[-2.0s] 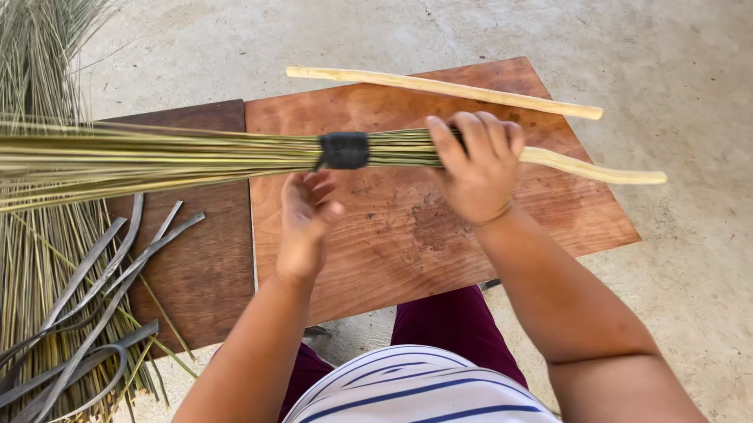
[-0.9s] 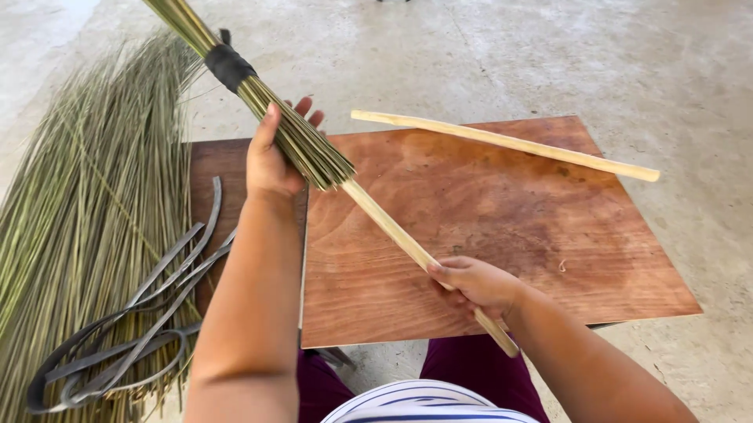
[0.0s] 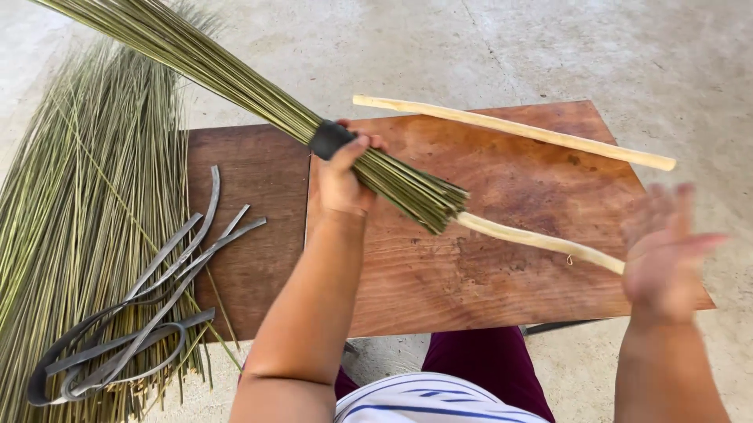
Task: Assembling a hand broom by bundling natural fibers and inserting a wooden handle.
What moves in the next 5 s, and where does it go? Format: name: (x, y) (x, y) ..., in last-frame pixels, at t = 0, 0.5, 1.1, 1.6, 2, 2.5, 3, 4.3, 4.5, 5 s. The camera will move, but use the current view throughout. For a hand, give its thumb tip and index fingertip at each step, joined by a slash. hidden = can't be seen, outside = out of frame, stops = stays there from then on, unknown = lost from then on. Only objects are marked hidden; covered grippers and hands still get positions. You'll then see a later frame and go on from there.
green fiber broom with black band and wooden handle: (332, 141) (276, 149) (300, 158) (325, 101) (373, 76) (415, 227) (432, 225) (425, 228) (425, 226) (417, 186)
pale wooden stick with a knob: (515, 128) (515, 128) (515, 128) (515, 128) (515, 128) (515, 128) (515, 128) (515, 128) (515, 128) (607, 157)
left hand: (367, 140)/(348, 123) (313, 152)/(295, 129) (337, 159)/(320, 135) (383, 110)/(343, 89) (342, 71)/(361, 43) (449, 267)/(435, 255) (446, 248)/(428, 219) (442, 240)/(422, 219) (438, 239)/(420, 221) (430, 197)/(412, 175)
right hand: (706, 233)/(683, 183) outside (579, 201)/(652, 160) (507, 239)/(535, 187) (547, 253)/(531, 246) (616, 238)/(629, 258) (594, 160)/(547, 143) (528, 205)/(536, 172) (529, 151)/(546, 114) (623, 280)/(620, 269)

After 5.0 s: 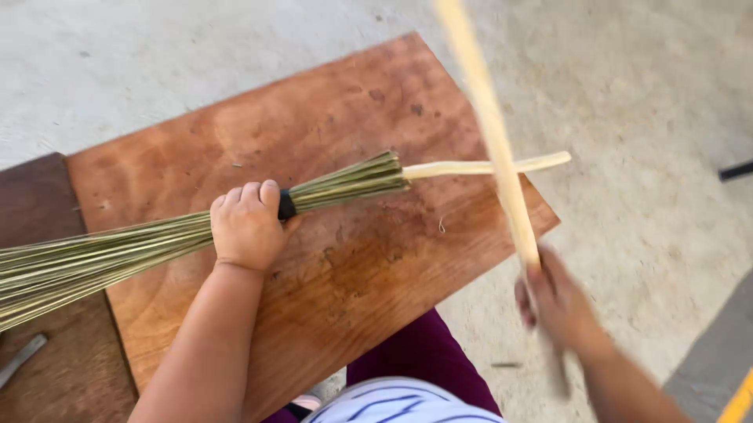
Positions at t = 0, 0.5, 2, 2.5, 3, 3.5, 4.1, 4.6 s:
green fiber broom with black band and wooden handle: (285, 203) (276, 189) (275, 182) (273, 181) (271, 183) (275, 186) (270, 180) (278, 182)
pale wooden stick with a knob: (508, 188) (596, 246) (455, 245) (517, 232) (527, 228) (493, 229) (587, 245) (487, 266)
left hand: (306, 212)/(273, 192) (304, 197)/(265, 176) (311, 187)/(265, 175) (305, 188)/(261, 177) (292, 198)/(260, 157) (290, 186)/(270, 169) (283, 170)/(259, 178) (278, 169)/(257, 178)
right hand: (530, 266)/(524, 246) (535, 319)/(551, 263) (512, 354)/(509, 311) (524, 322)/(524, 257) (518, 302)/(511, 265) (494, 313)/(504, 267) (530, 307)/(546, 247) (486, 312)/(491, 262)

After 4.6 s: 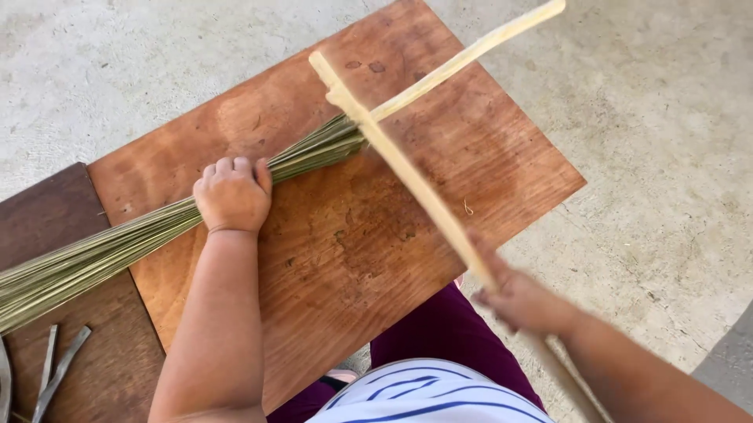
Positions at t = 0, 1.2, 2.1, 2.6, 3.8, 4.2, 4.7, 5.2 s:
green fiber broom with black band and wooden handle: (264, 175) (261, 180) (257, 178) (257, 177) (257, 201) (260, 187) stops
pale wooden stick with a knob: (453, 233) (504, 203) (468, 209) (487, 207) (480, 198) (475, 205) (474, 201) (510, 196)
left hand: (261, 163)/(243, 173) (278, 186)/(244, 160) (276, 190)/(239, 166) (277, 190)/(237, 165) (281, 198)/(254, 193) (287, 200)/(254, 175) (286, 196)/(249, 170) (287, 193)/(249, 172)
right hand: (481, 279)/(484, 228) (485, 249)/(497, 182) (479, 273)/(479, 207) (481, 267)/(491, 202) (490, 272)/(499, 207) (478, 264)/(486, 201) (483, 276)/(474, 207) (510, 223)/(538, 159)

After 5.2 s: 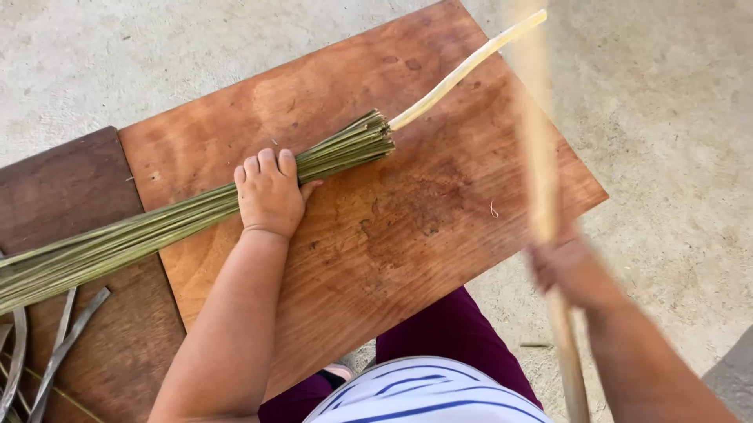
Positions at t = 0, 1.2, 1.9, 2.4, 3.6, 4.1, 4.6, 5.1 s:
green fiber broom with black band and wooden handle: (295, 169) (288, 172) (289, 175) (282, 173) (284, 178) (277, 181) (277, 176) (271, 175)
pale wooden stick with a knob: (544, 206) (464, 236) (476, 222) (470, 223) (503, 210) (465, 242) (492, 214) (512, 199)
left hand: (318, 182)/(285, 157) (319, 179)/(279, 160) (317, 182)/(273, 166) (314, 181)/(270, 163) (302, 193)/(278, 167) (312, 192)/(270, 179) (310, 186)/(267, 176) (307, 186)/(263, 175)
right hand: (542, 233)/(576, 172) (501, 280)/(500, 257) (511, 263)/(510, 260) (489, 302)/(474, 230) (502, 279)/(509, 213) (493, 325)/(484, 256) (516, 287)/(513, 245) (513, 275)/(511, 210)

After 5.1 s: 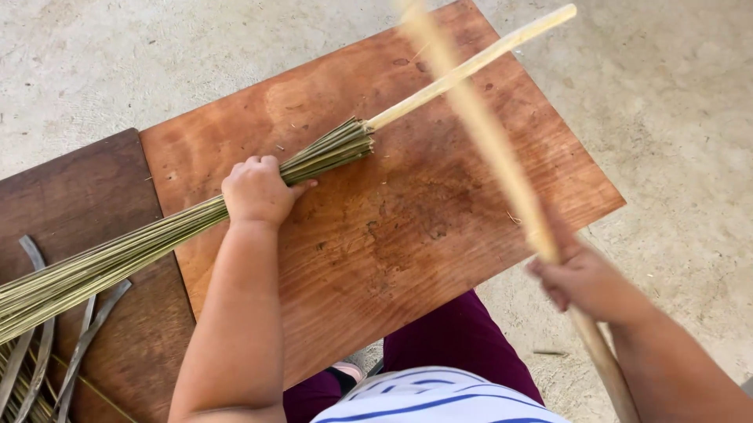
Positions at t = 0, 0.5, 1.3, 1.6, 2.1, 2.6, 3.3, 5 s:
green fiber broom with black band and wooden handle: (281, 175) (272, 178) (271, 174) (272, 175) (270, 172) (246, 158) (274, 176) (357, 84)
pale wooden stick with a knob: (521, 200) (589, 191) (492, 210) (502, 211) (476, 215) (570, 185) (529, 193) hidden
left hand: (316, 185)/(274, 175) (307, 189)/(266, 174) (306, 188)/(263, 179) (306, 187)/(264, 177) (295, 186)/(261, 171) (262, 164)/(220, 140) (290, 185)/(275, 159) (393, 79)/(411, 42)
right hand: (521, 276)/(520, 211) (546, 261)/(564, 208) (494, 288)/(501, 216) (499, 288)/(501, 223) (501, 302)/(497, 233) (557, 274)/(593, 207) (526, 281)/(536, 221) unknown

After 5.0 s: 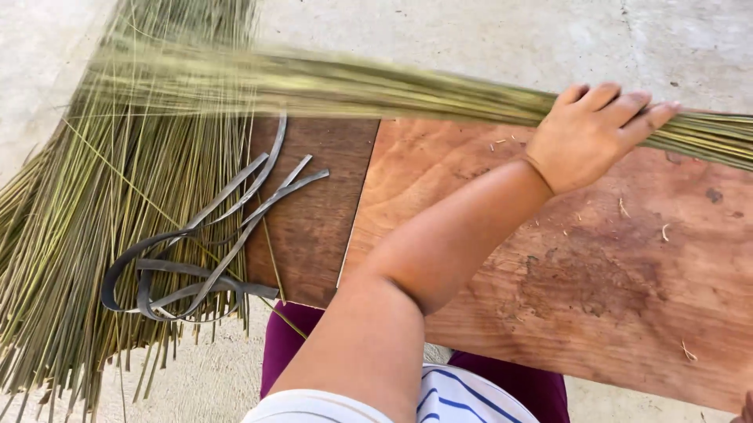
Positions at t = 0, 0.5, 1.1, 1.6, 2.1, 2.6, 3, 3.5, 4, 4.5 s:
green fiber broom with black band and wooden handle: (588, 118) (703, 78) (497, 166) (501, 170) (496, 163) (498, 158) (495, 161) stops
pale wooden stick with a knob: hidden hidden (647, 299) outside (639, 317) (718, 312) (679, 305) outside (616, 295) (648, 284)
left hand: (628, 126)/(673, 100) (734, 105)/outside (506, 187)/(519, 155) (509, 186)/(518, 153) (507, 181)/(512, 145) (508, 180)/(512, 145) (505, 179)/(510, 143) stops

